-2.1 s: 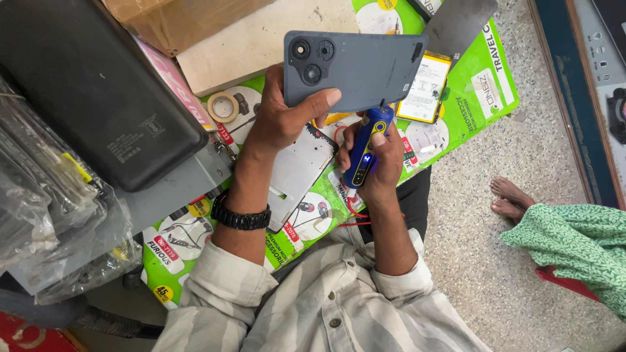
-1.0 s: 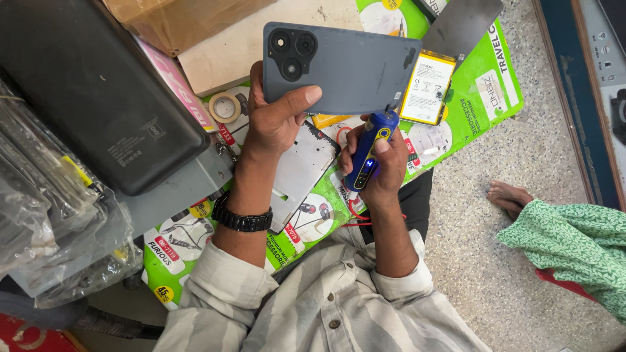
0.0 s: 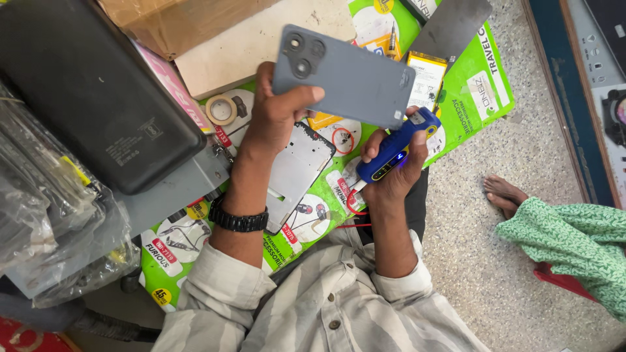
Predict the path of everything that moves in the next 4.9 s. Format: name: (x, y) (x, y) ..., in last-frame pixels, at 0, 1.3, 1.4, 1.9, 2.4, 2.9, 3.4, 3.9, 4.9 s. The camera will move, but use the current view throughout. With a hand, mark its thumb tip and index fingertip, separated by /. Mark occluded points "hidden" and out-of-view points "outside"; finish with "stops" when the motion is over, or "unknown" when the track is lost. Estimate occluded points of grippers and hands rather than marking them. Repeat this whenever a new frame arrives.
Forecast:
blue-gray phone back cover: (342, 77) (322, 84) (318, 80) (317, 79) stops
blue and yellow rotary tool: (396, 146) (364, 155) (363, 152) (359, 152) (363, 152) (363, 154) (366, 152) stops
left hand: (314, 92)/(299, 80) (361, 97)/(359, 73) (360, 91)/(353, 79) (361, 96)/(357, 80) (365, 89)/(361, 79) (361, 85)/(352, 102) (365, 87)/(356, 110) (364, 84)/(352, 115) (362, 84)/(360, 113)
right hand: (418, 134)/(406, 113) (372, 147)/(356, 121) (371, 146)/(357, 120) (365, 144)/(352, 116) (371, 142)/(356, 117) (368, 140)/(353, 122) (373, 143)/(359, 123) (375, 144)/(360, 126) (378, 144)/(363, 124)

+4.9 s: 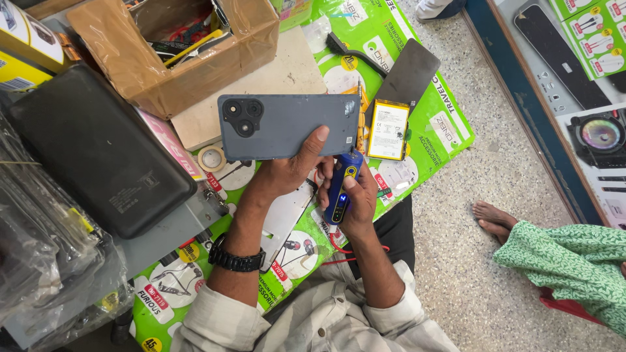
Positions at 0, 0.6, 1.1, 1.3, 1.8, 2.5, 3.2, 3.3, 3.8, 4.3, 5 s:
blue-gray phone back cover: (289, 126) (287, 126) (291, 129) (289, 129) (278, 121) (280, 124) (270, 128) (268, 127) (262, 123) (263, 123) (254, 120)
blue and yellow rotary tool: (343, 187) (345, 186) (335, 188) (335, 188) (345, 184) (333, 190) stops
left hand: (324, 131)/(328, 153) (323, 129)/(324, 144) (326, 136)/(322, 124) (324, 134)/(322, 137) (312, 124)/(312, 148) (320, 149)/(326, 136) (318, 148)/(319, 138) (317, 148)/(318, 138) (309, 146)/(313, 138) (307, 146)/(312, 140) (299, 145)/(300, 131)
right hand: (350, 178)/(337, 162) (354, 177)/(340, 155) (338, 180)/(325, 163) (337, 179)/(326, 163) (354, 172)/(340, 153) (335, 183)/(324, 158) (330, 181)/(322, 162) (328, 182)/(321, 161) (321, 187)/(314, 162) (321, 187)/(314, 161) (327, 183)/(317, 161)

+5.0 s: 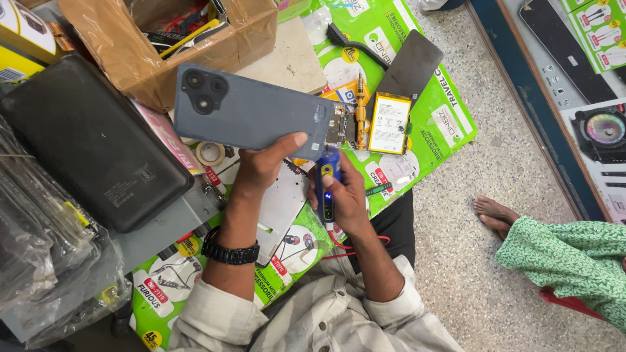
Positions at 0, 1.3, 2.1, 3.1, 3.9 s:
blue-gray phone back cover: (252, 112) (253, 110) (251, 100) (247, 103) (340, 75)
blue and yellow rotary tool: (328, 185) (323, 187) (318, 191) (323, 186) (343, 184)
left hand: (298, 138)/(299, 124) (305, 137)/(302, 127) (299, 138)/(296, 132) (296, 139)/(297, 129) (303, 110)/(326, 104)
right hand: (326, 177)/(317, 154) (319, 186)/(310, 157) (309, 192)/(303, 164) (319, 185)/(309, 161) (352, 180)/(336, 149)

